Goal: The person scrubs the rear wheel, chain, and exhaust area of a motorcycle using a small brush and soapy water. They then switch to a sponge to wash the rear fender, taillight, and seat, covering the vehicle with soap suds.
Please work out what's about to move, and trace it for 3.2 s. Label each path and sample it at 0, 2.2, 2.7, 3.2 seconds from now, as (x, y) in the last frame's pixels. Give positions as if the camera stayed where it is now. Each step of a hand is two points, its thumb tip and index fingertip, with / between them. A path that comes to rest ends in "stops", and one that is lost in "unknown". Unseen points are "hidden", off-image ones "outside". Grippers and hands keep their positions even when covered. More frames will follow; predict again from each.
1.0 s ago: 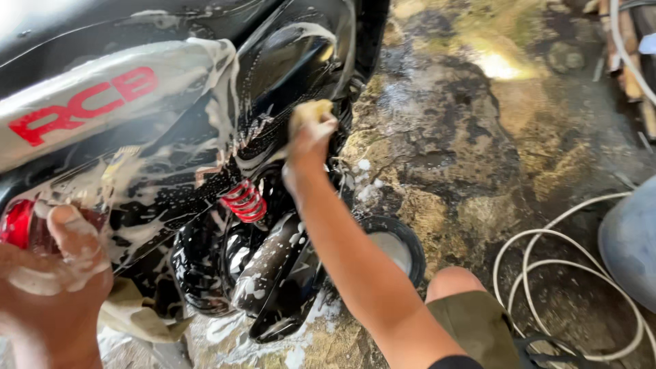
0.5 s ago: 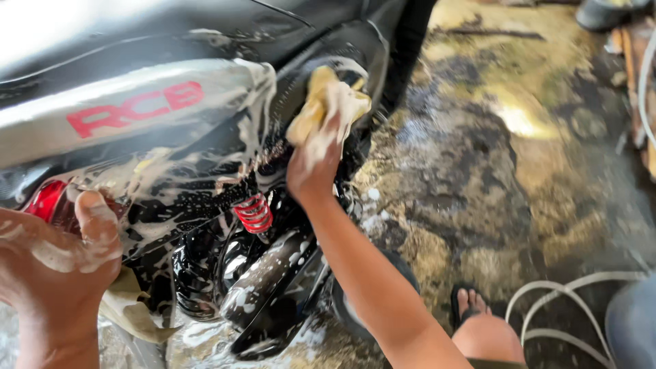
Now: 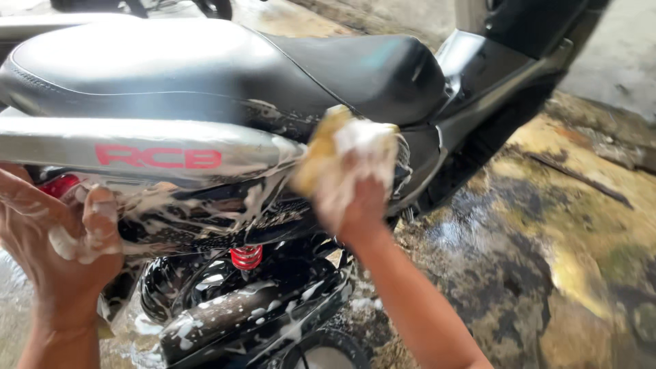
yellow soapy sponge: (343, 152) (429, 139) (413, 137) (423, 147)
left hand: (97, 195)/outside (260, 224)/(226, 186) (324, 173)/(328, 212) (297, 200)/(332, 215)
right hand: (321, 185)/(334, 145) (429, 149)/(431, 136) (401, 164)/(409, 150) (408, 161)/(417, 141)

